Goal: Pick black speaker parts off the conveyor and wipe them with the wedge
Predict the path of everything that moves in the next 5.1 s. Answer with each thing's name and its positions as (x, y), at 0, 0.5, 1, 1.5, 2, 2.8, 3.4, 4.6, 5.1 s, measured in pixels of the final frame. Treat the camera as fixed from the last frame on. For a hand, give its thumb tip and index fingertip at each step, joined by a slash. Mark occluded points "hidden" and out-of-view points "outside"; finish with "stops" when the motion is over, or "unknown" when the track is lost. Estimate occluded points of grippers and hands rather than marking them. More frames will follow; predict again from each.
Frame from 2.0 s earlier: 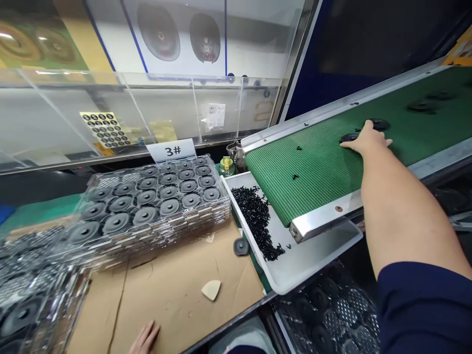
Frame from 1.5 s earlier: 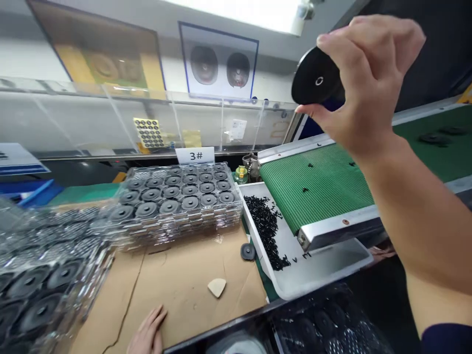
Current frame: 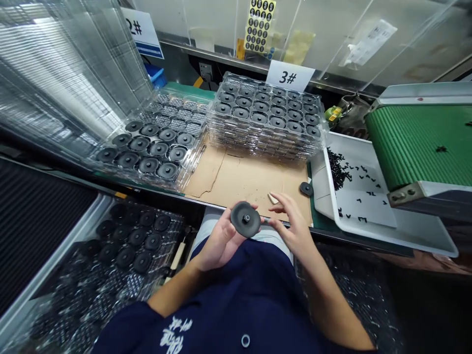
black oval speaker part: (246, 219) (253, 198) (257, 189) (259, 190) (252, 194) (250, 200) (249, 212) (249, 199) (261, 205)
cream wedge sponge: (273, 199) (265, 209) (258, 240) (279, 203) (264, 205) (255, 203) (245, 184) (257, 199) (265, 189)
left hand: (235, 224)/(245, 202) (249, 192)/(250, 183) (257, 178)/(259, 177) (261, 182)/(261, 177) (255, 187)/(254, 180) (261, 199)/(258, 185) (261, 202)/(261, 199) (255, 191)/(254, 186) (263, 197)/(262, 186)
right hand: (268, 218)/(268, 194) (263, 207)/(261, 203) (261, 232)/(253, 230) (282, 199)/(276, 190) (271, 196)/(266, 190) (267, 200)/(259, 190) (267, 186)/(257, 178) (262, 192)/(254, 188) (273, 195)/(266, 190)

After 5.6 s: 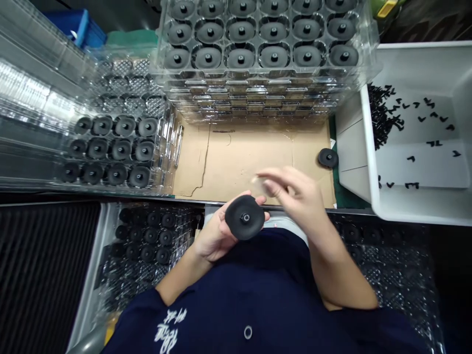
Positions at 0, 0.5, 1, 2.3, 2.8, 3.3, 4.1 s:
black oval speaker part: (245, 217) (240, 212) hidden (232, 208) (235, 217) (237, 223) (237, 200)
cream wedge sponge: (260, 185) (283, 193) (234, 179) (234, 229) (252, 190) (218, 194) (221, 207)
left hand: (243, 225)/(253, 200) (224, 217)/(248, 191) unknown
right hand: (267, 188)/(255, 183) (275, 197)/(265, 186) (247, 189)/(233, 180) (245, 229)/(227, 214) (256, 217)/(241, 207) (242, 196)/(227, 186) (237, 222)/(218, 211)

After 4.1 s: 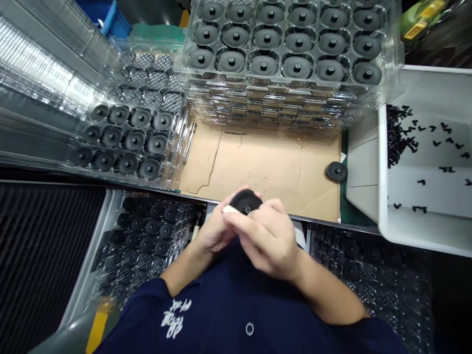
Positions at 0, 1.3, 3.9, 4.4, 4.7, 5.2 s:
black oval speaker part: (246, 205) (264, 247) hidden hidden hidden hidden
cream wedge sponge: (231, 210) (287, 185) stops
left hand: (242, 211)/(248, 189) (257, 249)/(258, 240) unknown
right hand: (247, 228)/(230, 215) (280, 258)/(273, 251) (373, 256)/(329, 245) (411, 253)/(354, 243) outside/(469, 250) unknown

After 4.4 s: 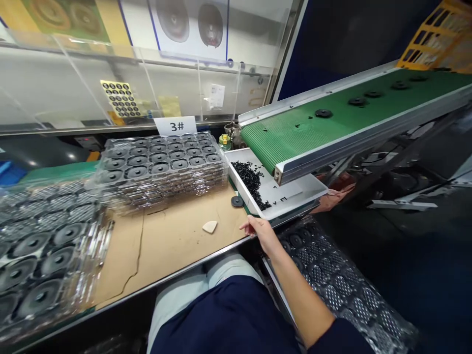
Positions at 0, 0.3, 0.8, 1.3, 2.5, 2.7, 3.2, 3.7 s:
black oval speaker part: (323, 113) (323, 113) (323, 113) (322, 112) hidden (141, 205) (177, 279) (160, 268)
right hand: (248, 215)/(241, 229) (261, 197)/(256, 201) (266, 126)/(274, 125) (314, 105)/(343, 102) unknown

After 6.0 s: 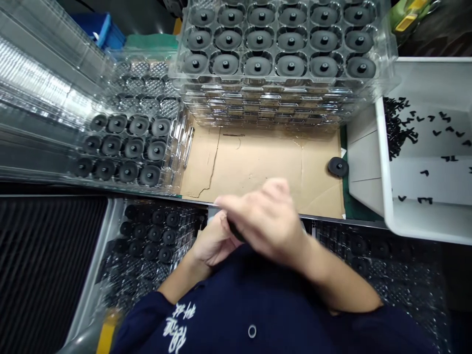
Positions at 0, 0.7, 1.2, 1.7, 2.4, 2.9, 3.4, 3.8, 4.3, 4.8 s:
cream wedge sponge: hidden (272, 194) (243, 201) (256, 232) (272, 214) (255, 222) (275, 202) (228, 221) (282, 207) (272, 212)
black oval speaker part: (236, 229) (233, 207) (247, 216) (244, 215) (240, 214) (229, 207) (240, 218) (239, 216) (239, 213) (213, 207)
left hand: (245, 218)/(251, 209) (215, 207)/(235, 187) (247, 219)/(248, 188) unknown
right hand: (239, 211)/(223, 199) (269, 191)/(269, 187) (248, 216)/(236, 206) (272, 237)/(247, 230) (272, 210)/(266, 200) (260, 223)/(249, 214) (282, 213)/(271, 198) (251, 222)/(231, 216) (283, 205)/(275, 198) (273, 212)/(267, 205)

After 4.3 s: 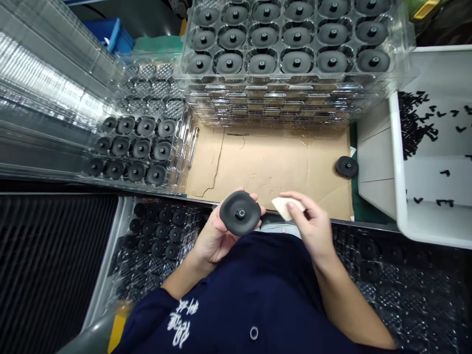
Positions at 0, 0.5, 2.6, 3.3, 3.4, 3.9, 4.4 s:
cream wedge sponge: (286, 207) (276, 213) (236, 198) (272, 190) (275, 192) (267, 194) (275, 185)
black oval speaker part: (240, 213) (214, 207) (250, 217) (240, 214) (238, 212) (221, 202) (249, 218)
left hand: (228, 216)/(242, 190) (208, 223)/(208, 187) (233, 215)/(249, 193) (218, 219)/(241, 190) (221, 221)/(238, 190) (221, 217)/(217, 184) (255, 242)/(232, 190)
right hand: (286, 205)/(278, 198) (276, 212)/(270, 205) (263, 203)/(245, 198) (275, 187)/(270, 180) (279, 187)/(273, 179) (268, 191)/(259, 187) (274, 197)/(269, 186)

